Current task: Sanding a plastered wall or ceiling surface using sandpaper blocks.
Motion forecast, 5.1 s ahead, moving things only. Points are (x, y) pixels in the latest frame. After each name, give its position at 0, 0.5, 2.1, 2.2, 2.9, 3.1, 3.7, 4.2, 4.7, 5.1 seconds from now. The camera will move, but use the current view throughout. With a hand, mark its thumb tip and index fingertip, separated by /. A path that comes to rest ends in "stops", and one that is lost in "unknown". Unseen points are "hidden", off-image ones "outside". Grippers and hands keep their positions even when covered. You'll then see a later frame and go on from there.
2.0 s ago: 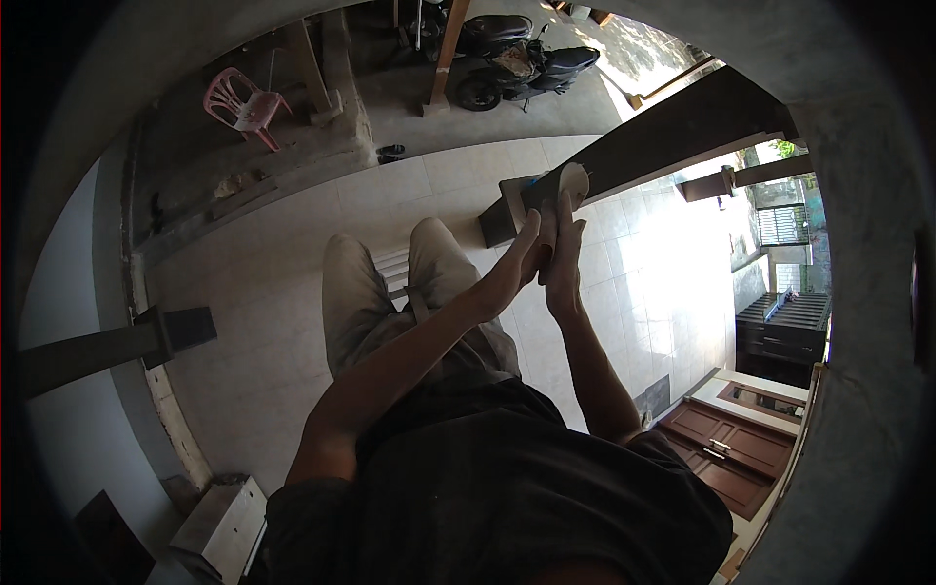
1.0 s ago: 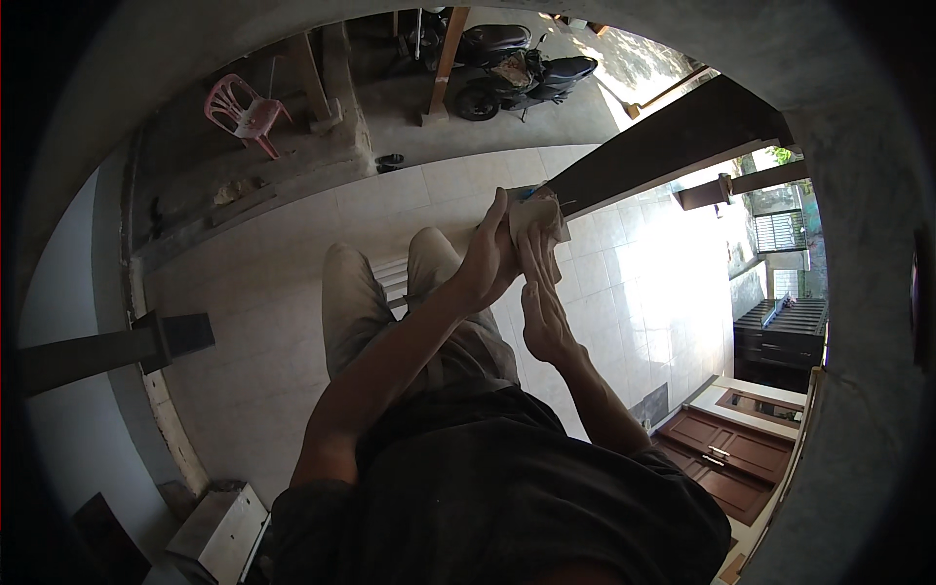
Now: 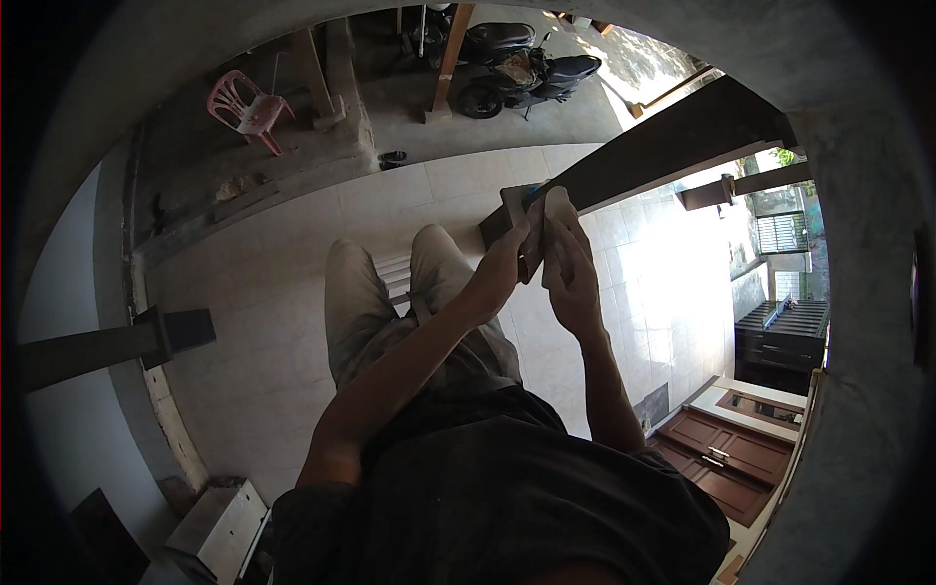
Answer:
flat folded sandpaper sheet: (531, 238) hidden hidden hidden hidden hidden (513, 251) (540, 263) (548, 272) (544, 273)
worn folded sandpaper piece: (559, 224) (550, 256) (537, 235) (540, 234) (522, 245) (526, 243) (530, 273) (566, 252) (575, 258) (566, 252)
left hand: (520, 221)/(544, 222) (534, 234)/(552, 208) (535, 271)/(538, 262) (532, 267)/(535, 263) (503, 244)/(530, 261) (496, 237)/(531, 256) (511, 246)/(512, 243) (540, 275)/(545, 242) (541, 308)/(567, 278) (543, 326)/(570, 275)
right hand: (552, 256)/(553, 222) (545, 262)/(545, 233) (546, 260)/(542, 236) (547, 257)/(541, 233) (527, 281)/(520, 252) (525, 279)/(516, 253) (518, 297)/(524, 284) (559, 274)/(558, 252) (582, 247)/(570, 248) (580, 248)/(564, 232)

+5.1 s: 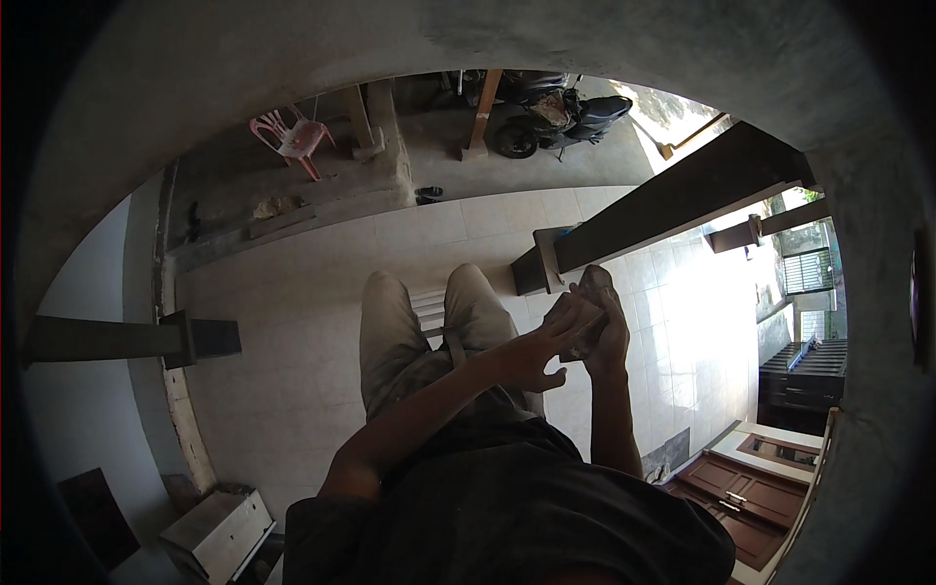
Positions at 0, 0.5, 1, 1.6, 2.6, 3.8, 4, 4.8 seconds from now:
flat folded sandpaper sheet: (572, 316) (547, 295) (540, 294) (539, 298) hidden hidden hidden hidden
worn folded sandpaper piece: (594, 295) (573, 306) (552, 301) hidden hidden hidden hidden hidden
left hand: (569, 366)/(597, 318) (548, 289)/(557, 266) (539, 286)/(547, 269) (537, 284)/(549, 272) unknown
right hand: (607, 292)/(592, 276) (580, 295)/(581, 269) (557, 316)/(554, 284) (552, 318)/(552, 277) unknown

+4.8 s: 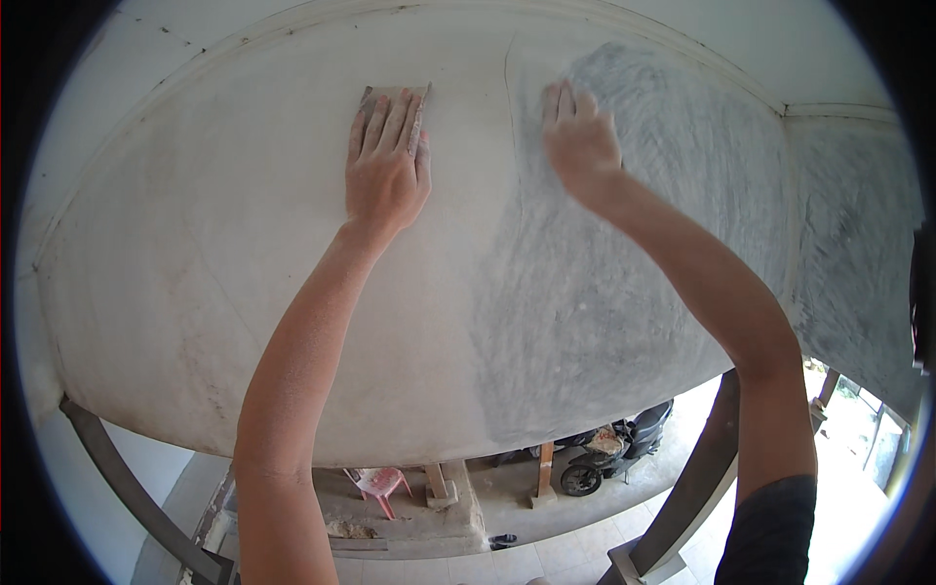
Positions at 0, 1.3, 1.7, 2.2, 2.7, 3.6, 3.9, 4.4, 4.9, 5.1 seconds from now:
flat folded sandpaper sheet: (392, 120) (396, 121) (398, 119) (395, 121) (391, 122) (488, 190) (515, 103) (516, 96) (470, 95) (475, 100)
worn folded sandpaper piece: (570, 108) (587, 100) (580, 97) (570, 113) (562, 98) (594, 118) (628, 122) (633, 122) (567, 121) (576, 119)
left hand: (423, 135)/(420, 93) (424, 138)/(419, 97) (423, 135)/(421, 94) (423, 135)/(419, 96) (421, 138)/(419, 98) (511, 230)/(515, 178) (556, 149)/(548, 102) (554, 123)/(533, 83) (494, 119)/(491, 82) (498, 122)/(492, 86)
right hand: (587, 137)/(572, 79) (597, 133)/(572, 75) (595, 130)/(568, 69) (589, 137)/(561, 77) (584, 130)/(545, 74) (598, 135)/(573, 81) (621, 145)/(620, 104) (618, 127)/(616, 105) (592, 133)/(564, 93) (587, 152)/(553, 108)

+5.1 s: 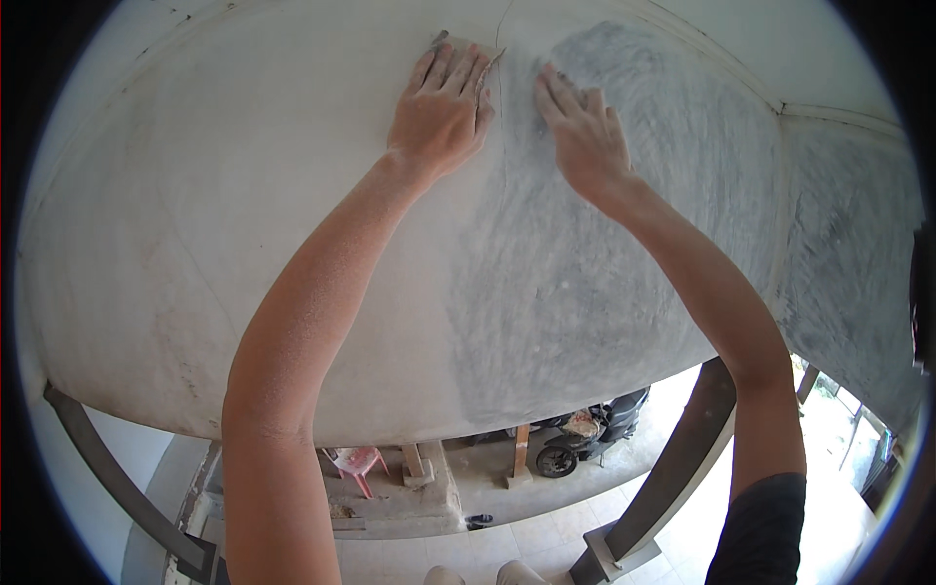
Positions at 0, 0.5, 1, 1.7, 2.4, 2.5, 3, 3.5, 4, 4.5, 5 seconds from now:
flat folded sandpaper sheet: (459, 69) (454, 70) (454, 72) (443, 77) (446, 80) (449, 76) (440, 77) (444, 76) (443, 76) (438, 79) (449, 77)
worn folded sandpaper piece: (563, 94) (570, 80) (605, 66) (550, 87) (556, 73) (586, 50) (537, 74) (593, 59) (584, 53) (530, 59) (609, 41)
left hand: (482, 92)/(479, 56) (475, 98)/(475, 60) (477, 103)/(475, 64) (462, 107)/(465, 70) (465, 108)/(468, 70) (469, 105)/(472, 66) (458, 109)/(463, 68) (460, 111)/(469, 70) (459, 110)/(468, 68) (452, 111)/(461, 71) (463, 111)/(474, 70)
right hand: (573, 128)/(541, 81) (576, 112)/(554, 59) (592, 94)/(574, 43) (574, 112)/(544, 64) (562, 98)/(530, 54) (587, 75)/(565, 32) (545, 112)/(521, 56) (587, 91)/(582, 35) (594, 74)/(567, 32) (555, 77)/(526, 34) (604, 58)/(586, 19)

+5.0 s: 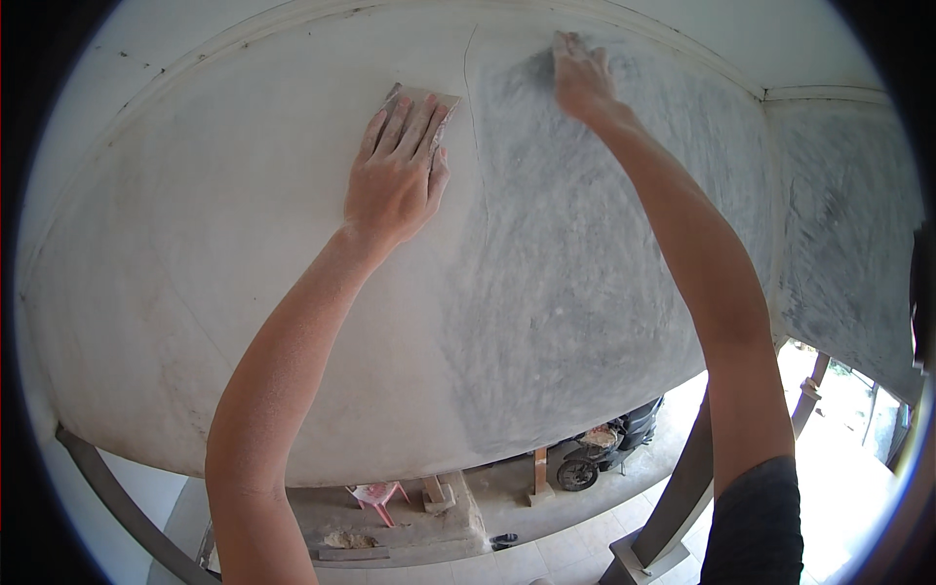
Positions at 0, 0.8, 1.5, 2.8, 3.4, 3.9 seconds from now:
flat folded sandpaper sheet: (417, 118) (405, 121) (408, 122) (409, 133) (412, 135) (402, 138)
worn folded sandpaper piece: (573, 57) (522, 64) (499, 65) (540, 31) (564, 37) (523, 48)
left hand: (434, 151)/(440, 108) (422, 149)/(429, 108) (426, 156)/(431, 113) (430, 167)/(433, 123) (429, 170)/(439, 124) (419, 174)/(429, 128)
right hand: (570, 76)/(548, 38) (518, 89)/(521, 58) (504, 97)/(498, 77) (530, 66)/(531, 30) (554, 58)/(552, 21) (536, 73)/(529, 36)

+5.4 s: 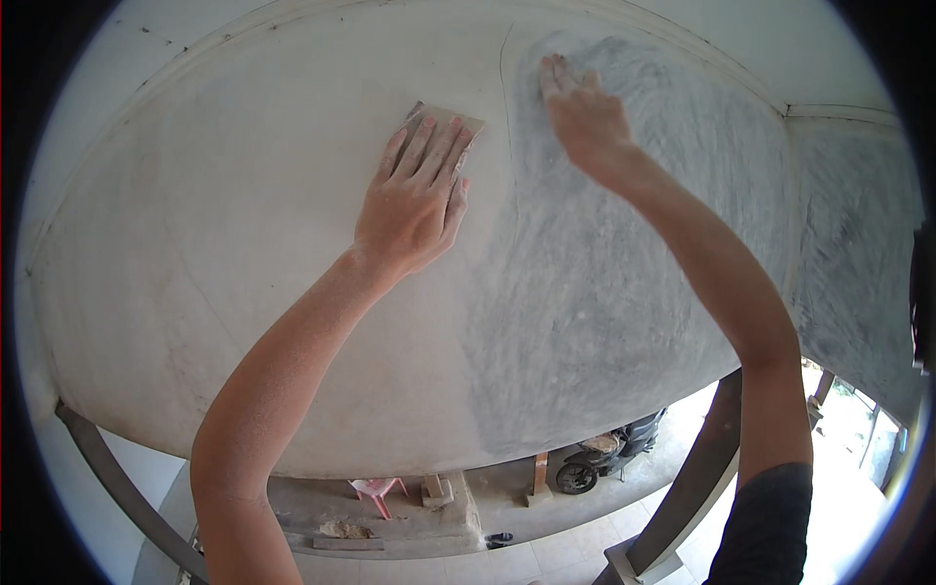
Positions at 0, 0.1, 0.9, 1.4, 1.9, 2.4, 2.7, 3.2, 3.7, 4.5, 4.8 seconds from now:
flat folded sandpaper sheet: (439, 140) (447, 139) (431, 155) (426, 159) (435, 164) (430, 169) (425, 172) (423, 172) (431, 173) (430, 187) (473, 232)
worn folded sandpaper piece: (559, 76) (601, 52) (554, 78) (541, 75) (584, 49) (537, 66) (580, 57) (565, 49) (569, 33) (604, 41) (622, 53)
left hand: (456, 181)/(462, 133) (467, 180)/(472, 129) (446, 195)/(455, 146) (440, 200)/(453, 150) (451, 207)/(462, 159) (448, 209)/(454, 162) (437, 212)/(451, 164) (441, 216)/(449, 168) (444, 216)/(457, 166) (452, 230)/(455, 181) (486, 280)/(498, 232)
right hand: (578, 106)/(554, 61) (604, 85)/(595, 33) (564, 113)/(552, 58) (551, 104)/(532, 57) (586, 78)/(576, 39) (552, 93)/(536, 47) (585, 75)/(581, 41) (579, 72)/(575, 40) (555, 62)/(558, 37) (606, 67)/(597, 38) (621, 79)/(612, 37)

